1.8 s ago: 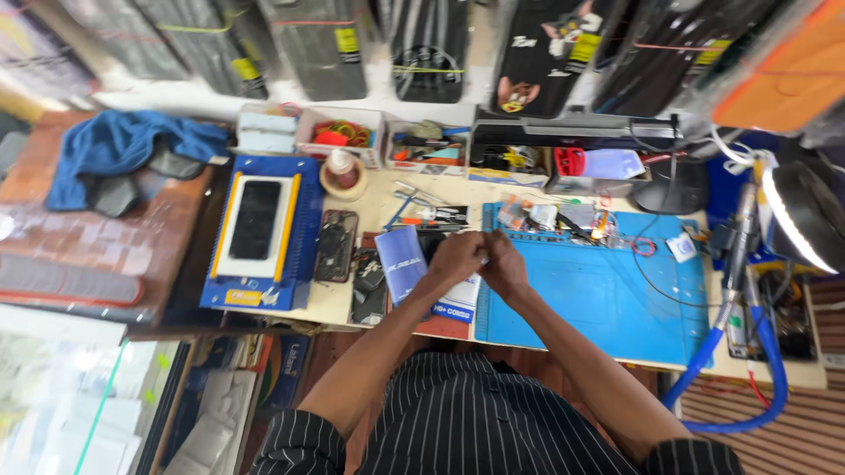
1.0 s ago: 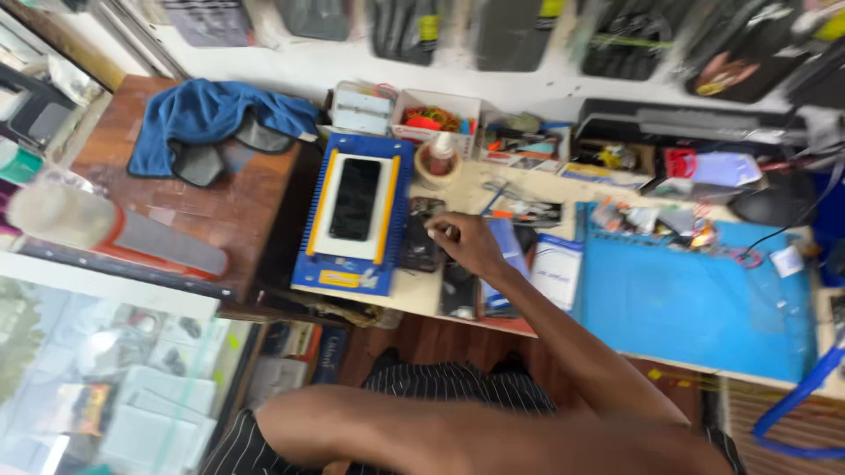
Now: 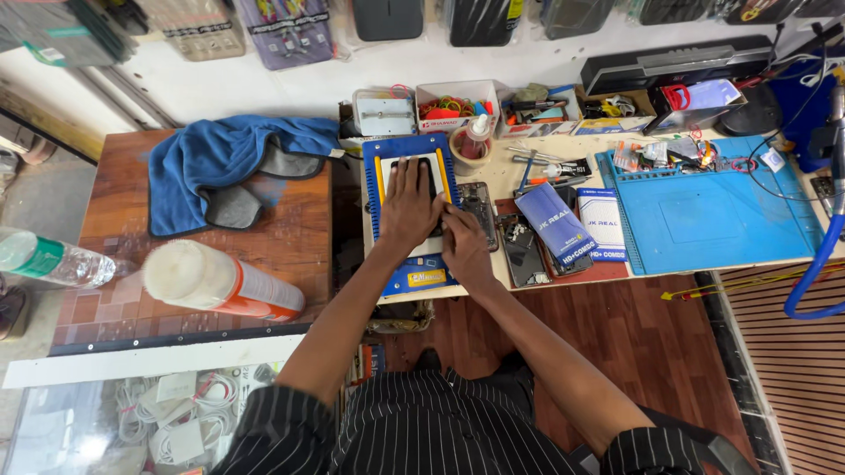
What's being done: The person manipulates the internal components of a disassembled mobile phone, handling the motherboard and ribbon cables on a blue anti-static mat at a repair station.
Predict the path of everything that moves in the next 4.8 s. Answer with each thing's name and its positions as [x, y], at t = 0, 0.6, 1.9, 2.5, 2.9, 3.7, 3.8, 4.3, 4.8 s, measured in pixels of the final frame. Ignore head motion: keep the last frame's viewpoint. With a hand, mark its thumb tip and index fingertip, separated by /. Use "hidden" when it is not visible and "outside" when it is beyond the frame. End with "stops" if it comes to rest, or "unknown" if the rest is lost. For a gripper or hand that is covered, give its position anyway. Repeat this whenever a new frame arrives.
black smartphone: [419, 178] hidden [216, 192] hidden outside [361, 245] [396, 232] [399, 217] [403, 218]
left hand: [442, 193]/[421, 162] [446, 192]/[430, 154] [407, 203]/[399, 160] [422, 241]/[416, 198] [412, 224]/[404, 185] [388, 203]/[387, 181] [376, 197]/[381, 179] [380, 208]/[384, 174] [378, 211]/[383, 180]
right hand: [445, 228]/[442, 211] [444, 198]/[443, 178] [448, 248]/[442, 222] [284, 304]/[266, 277] [389, 244]/[397, 208] [392, 256]/[414, 207] [380, 275]/[398, 220] [383, 218]/[407, 174] [385, 233]/[406, 191]

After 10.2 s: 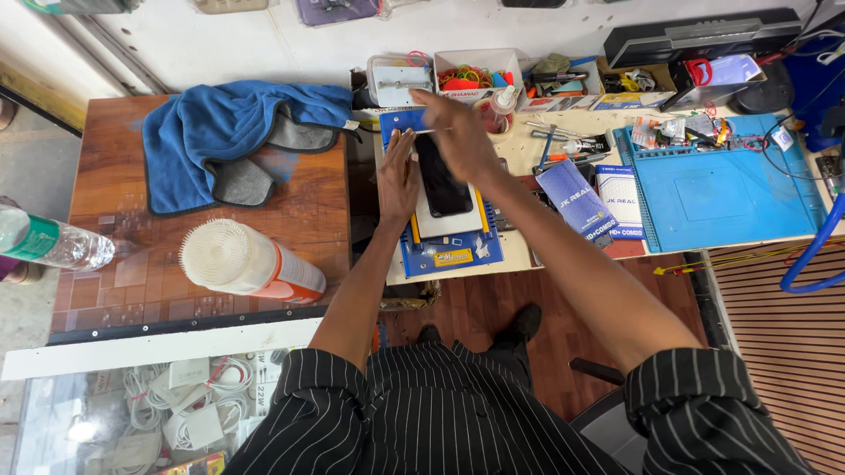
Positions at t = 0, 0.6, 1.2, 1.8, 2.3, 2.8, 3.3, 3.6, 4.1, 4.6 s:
right hand: [433, 116]/[421, 97] [444, 124]/[461, 151] [435, 157]/[461, 170] [431, 138]/[436, 156] [488, 103]/[443, 139] [449, 111]/[432, 158] [439, 121]/[427, 171] [439, 120]/[428, 171] [434, 123]/[428, 173] [432, 126]/[427, 174]

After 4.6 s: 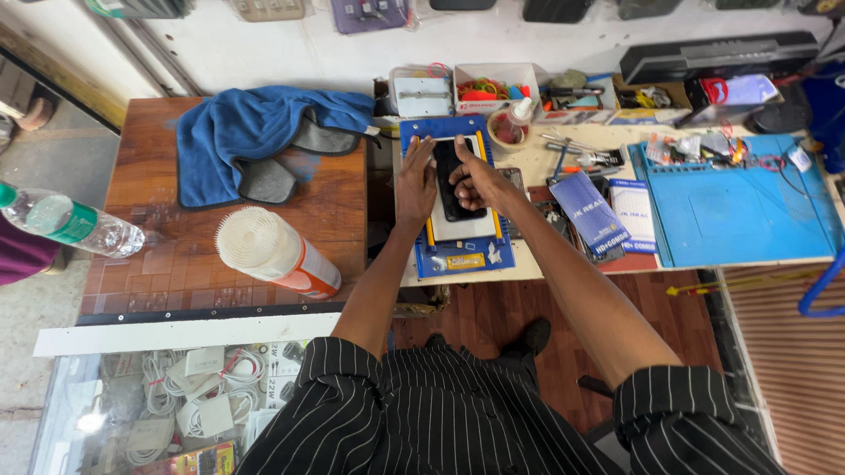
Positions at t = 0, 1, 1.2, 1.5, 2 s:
right hand: [464, 136]/[456, 182] [448, 191]/[461, 188] [449, 191]/[463, 189] [454, 192]/[468, 190] [452, 189]/[465, 164]

